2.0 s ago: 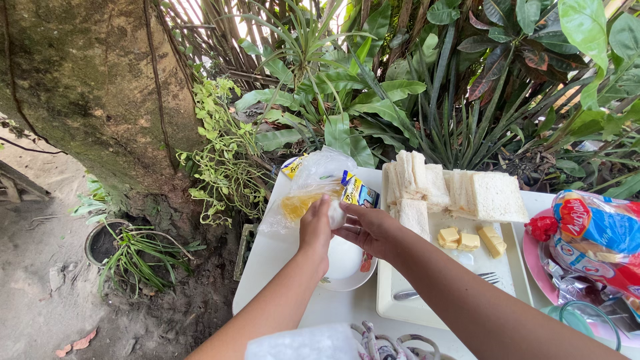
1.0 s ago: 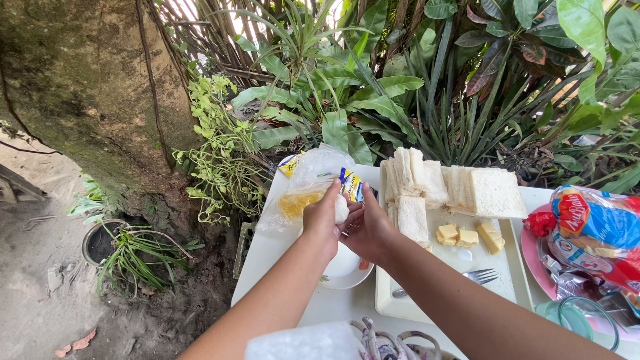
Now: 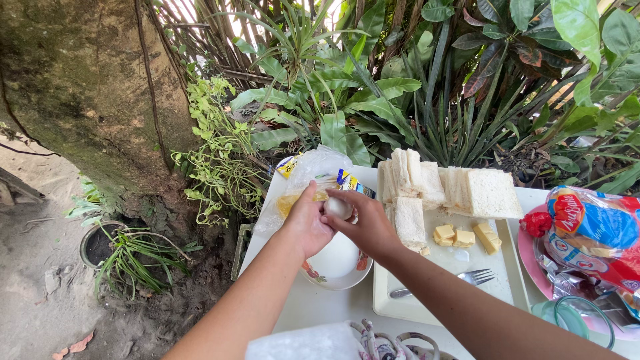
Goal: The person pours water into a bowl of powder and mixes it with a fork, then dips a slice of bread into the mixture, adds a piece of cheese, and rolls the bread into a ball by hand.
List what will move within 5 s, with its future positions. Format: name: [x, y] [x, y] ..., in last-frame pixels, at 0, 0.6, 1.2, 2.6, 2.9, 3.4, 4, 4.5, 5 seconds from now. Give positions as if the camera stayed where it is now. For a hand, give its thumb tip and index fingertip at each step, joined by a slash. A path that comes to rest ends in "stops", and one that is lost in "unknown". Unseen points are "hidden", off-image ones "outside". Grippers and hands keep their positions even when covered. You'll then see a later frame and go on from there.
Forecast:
white bread ball: [338, 208] [349, 205] [348, 202] [334, 199] [355, 199] [344, 199] [327, 187] [324, 183] [317, 183]
left hand: [312, 182]/[342, 192] [341, 200]/[340, 182] [349, 214]/[343, 181] [321, 183]/[331, 188] [347, 184]/[341, 180] [353, 211]/[349, 180] [331, 190]/[328, 169] [335, 184]/[329, 164] [329, 190]/[321, 174]
right hand: [329, 221]/[329, 193] [362, 190]/[342, 192] [362, 190]/[342, 196] [362, 179]/[342, 182] [368, 182]/[345, 186] [367, 173]/[330, 190] [344, 183]/[332, 185] [343, 179]/[340, 183] [341, 178]/[332, 180]

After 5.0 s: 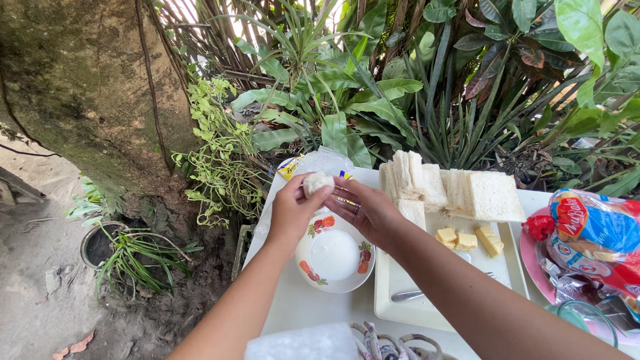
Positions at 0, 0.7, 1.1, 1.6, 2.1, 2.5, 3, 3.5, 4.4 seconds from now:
white bread ball: [318, 185] [319, 197] [327, 200] [334, 192] [361, 204] [359, 200] [332, 188] [317, 192] [322, 181]
left hand: [330, 192]/[322, 176] [310, 183]/[322, 186] [314, 185]/[330, 187] [330, 183]/[343, 185] [362, 199]/[361, 187] [361, 206]/[355, 185] [327, 184]/[328, 183] [309, 186]/[315, 185] [305, 183]/[310, 171]
right hand: [342, 180]/[333, 182] [320, 201]/[317, 179] [330, 190]/[325, 180] [380, 165]/[352, 170] [381, 169]/[336, 172] [383, 166]/[335, 173] [350, 155]/[332, 171] [324, 185]/[324, 183] [333, 181]/[331, 183]

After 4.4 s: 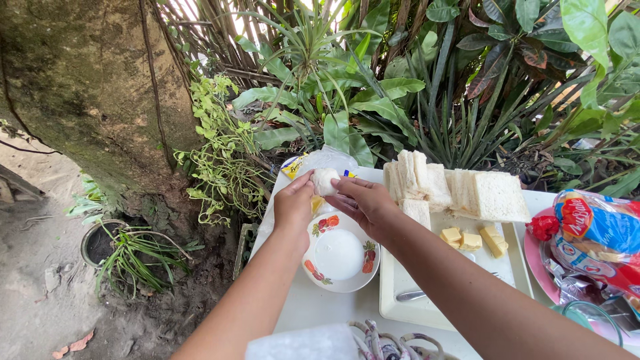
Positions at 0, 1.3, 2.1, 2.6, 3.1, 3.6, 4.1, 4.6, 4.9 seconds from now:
white bread ball: [325, 181] [320, 193] [325, 200] [333, 205] [338, 196] [331, 197] [334, 196] stops
left hand: [308, 183]/[313, 171] [313, 186]/[314, 182] [312, 192]/[318, 191] [325, 191]/[336, 194] [335, 200]/[332, 193] [321, 188]/[323, 183] [338, 209]/[322, 183] [337, 206]/[324, 184] [331, 196]/[328, 185]
right hand: [336, 181]/[334, 183] [328, 187]/[327, 183] [330, 194]/[331, 195] [335, 195]/[335, 202] [349, 188]/[345, 191] [339, 195]/[336, 187] [342, 191]/[337, 189] stops

